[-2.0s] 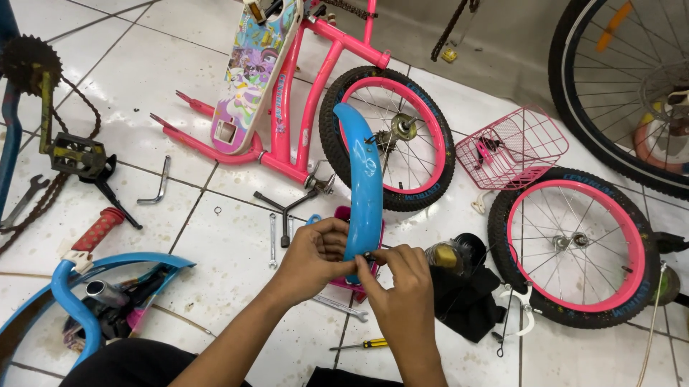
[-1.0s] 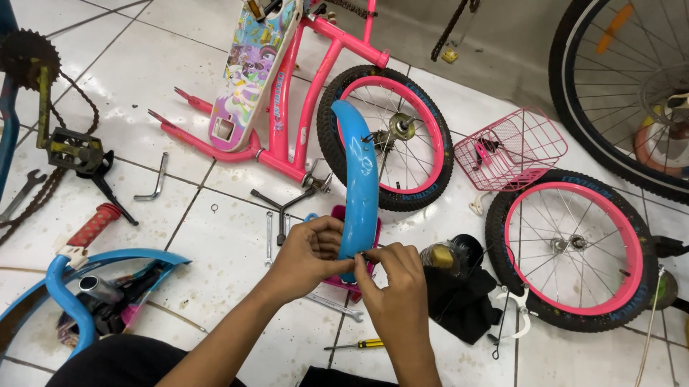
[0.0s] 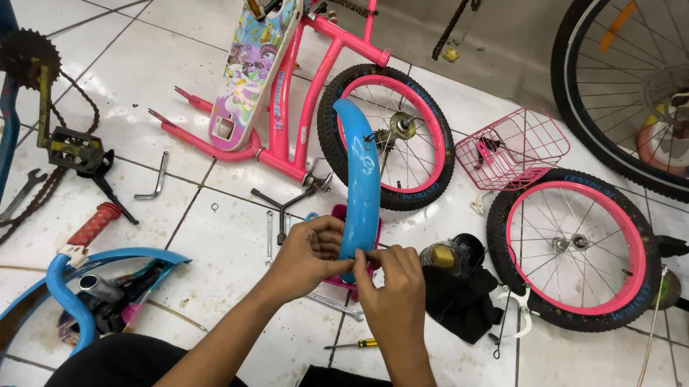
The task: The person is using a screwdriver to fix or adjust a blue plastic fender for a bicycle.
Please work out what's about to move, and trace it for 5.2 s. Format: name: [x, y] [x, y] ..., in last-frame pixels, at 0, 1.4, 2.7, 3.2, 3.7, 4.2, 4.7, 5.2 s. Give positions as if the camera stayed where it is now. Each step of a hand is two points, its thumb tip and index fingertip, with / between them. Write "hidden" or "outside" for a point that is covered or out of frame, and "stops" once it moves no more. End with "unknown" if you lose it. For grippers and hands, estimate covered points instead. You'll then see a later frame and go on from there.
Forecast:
blue plastic bicycle fender: [363, 186] [361, 184] [358, 203] [349, 202] [334, 209] [349, 208] [321, 177] [304, 174]
left hand: [353, 266]/[353, 241] [350, 263]/[352, 236] [353, 256]/[355, 230] [341, 256]/[346, 233] [321, 267]/[326, 243] [316, 262]/[330, 236] [290, 239]/[302, 209] [283, 225]/[291, 196]
right hand: [358, 261]/[364, 260] [357, 259]/[361, 252] [374, 270]/[368, 251] [367, 254]/[369, 248] [337, 263]/[343, 257] [330, 272]/[345, 266] [309, 247]/[324, 241] [321, 224]/[327, 222]

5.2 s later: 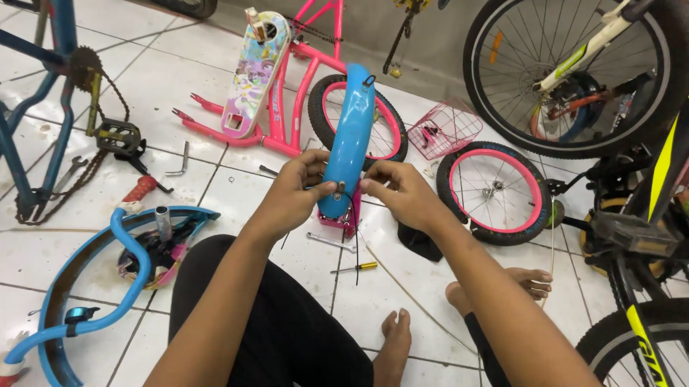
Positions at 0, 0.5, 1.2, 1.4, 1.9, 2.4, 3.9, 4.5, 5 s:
blue plastic bicycle fender: [350, 141] [363, 177] [375, 199] [379, 196] [348, 195] [363, 193] [366, 193] stops
red-handled pliers: hidden [368, 268] [431, 296] [450, 270] [402, 271] [398, 273] [407, 284] [401, 272] [399, 275]
left hand: [334, 185]/[338, 161] [345, 230]/[352, 202] [362, 263]/[367, 235] [363, 264]/[370, 233] [351, 261]/[358, 215] [360, 268]/[359, 209] [359, 262]/[355, 207] [365, 260]/[361, 203] [362, 256]/[356, 204]
right hand: [364, 186]/[366, 186] [360, 269]/[374, 272] [427, 299]/[433, 290] [457, 276]/[445, 267] [413, 280]/[398, 266] [398, 279]/[395, 270] [395, 293]/[397, 278] [392, 287]/[390, 263] [404, 298]/[386, 268]

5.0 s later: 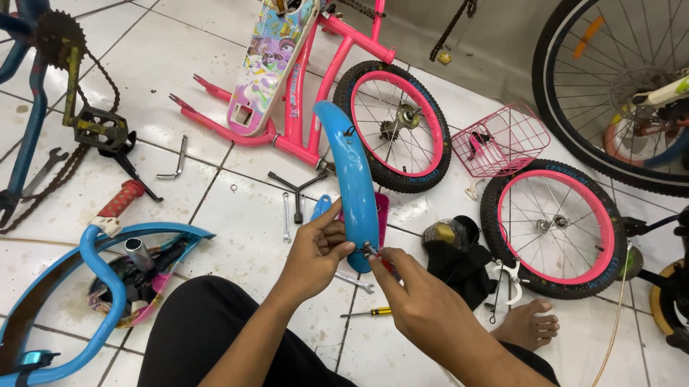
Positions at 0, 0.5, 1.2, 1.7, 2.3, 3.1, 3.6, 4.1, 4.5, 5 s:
blue plastic bicycle fender: [355, 183] [356, 190] [363, 175] [363, 181] [364, 182] [366, 185] [372, 182] [369, 185] [373, 179] [367, 187]
red-handled pliers: [386, 266] [388, 261] [384, 266] [384, 265] [383, 265] [373, 269] [374, 277] [374, 271] [380, 276] [372, 264]
left hand: [350, 249]/[346, 198] [351, 251]/[347, 200] [353, 251]/[351, 204] [355, 252]/[353, 206] [355, 252]/[356, 208] stops
right hand: [392, 288]/[375, 258] [390, 285]/[376, 250] [374, 275]/[387, 240] [385, 279]/[382, 256] [372, 277]/[384, 241] [373, 274]/[381, 257] [370, 278]/[376, 249] [376, 283]/[374, 260] [368, 279]/[366, 275] [375, 282]/[376, 267]

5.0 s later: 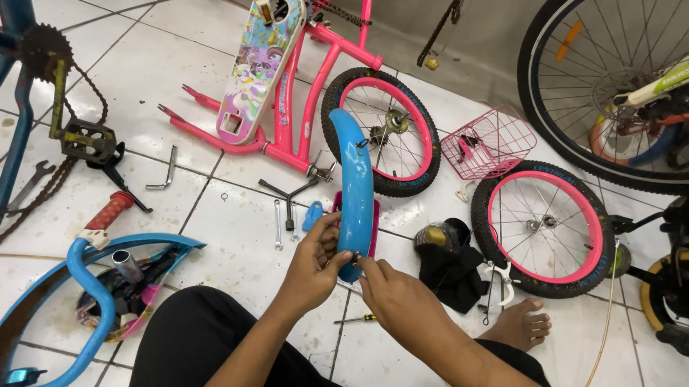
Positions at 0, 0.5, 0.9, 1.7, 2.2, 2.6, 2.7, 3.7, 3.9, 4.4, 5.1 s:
blue plastic bicycle fender: [357, 191] [359, 194] [354, 192] [363, 186] [355, 187] [364, 185] [364, 185] [362, 179] [357, 182] [362, 179] [366, 180]
red-handled pliers: [364, 269] [376, 284] [380, 277] [379, 274] [365, 266] [379, 274] [379, 275] [374, 272] [363, 266] [374, 275] [361, 272]
right hand: [368, 286]/[368, 272] [370, 295]/[365, 263] [371, 283]/[369, 272] [373, 267]/[368, 268] [380, 289]/[366, 258] [363, 274]/[365, 269] [362, 276]/[365, 268] [356, 274]/[372, 272] [364, 271]/[377, 270] [356, 272]/[374, 282] [357, 274]/[372, 281]

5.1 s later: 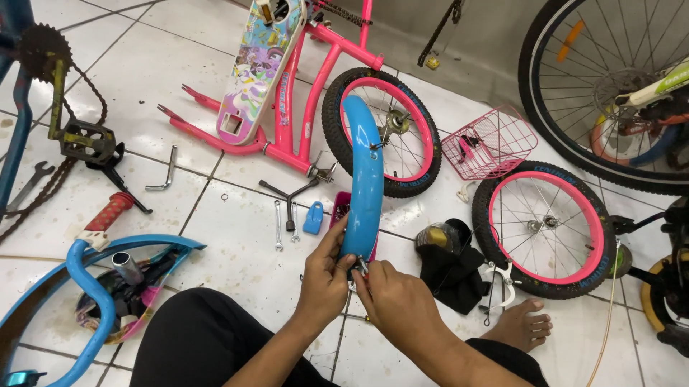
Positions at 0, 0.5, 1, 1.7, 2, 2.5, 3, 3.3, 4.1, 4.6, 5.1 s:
blue plastic bicycle fender: [367, 181] [372, 182] [358, 180] [346, 188] [353, 197] [352, 214] [353, 203] [344, 189] [345, 184] [344, 187] [350, 186]
red-handled pliers: [363, 273] [377, 282] [375, 273] [396, 257] [393, 260] [390, 258] [392, 255] [386, 265] [367, 266] stops
left hand: [347, 262]/[352, 215] [349, 264]/[355, 218] [347, 258]/[346, 214] [343, 245]/[333, 202] [346, 250]/[340, 207] [353, 255]/[360, 238] [348, 254]/[341, 223] [349, 254]/[328, 207] [357, 260]/[353, 237] [360, 264]/[356, 239] [362, 265]/[358, 246]
right hand: [358, 275]/[373, 282] [361, 277]/[371, 287] [360, 269]/[367, 279] [384, 257]/[383, 253] [379, 258]/[383, 251] [374, 259]/[376, 254] [374, 262]/[379, 249] [371, 271]/[377, 252] [367, 276]/[374, 273] [363, 277]/[379, 274] [377, 288]/[378, 280]

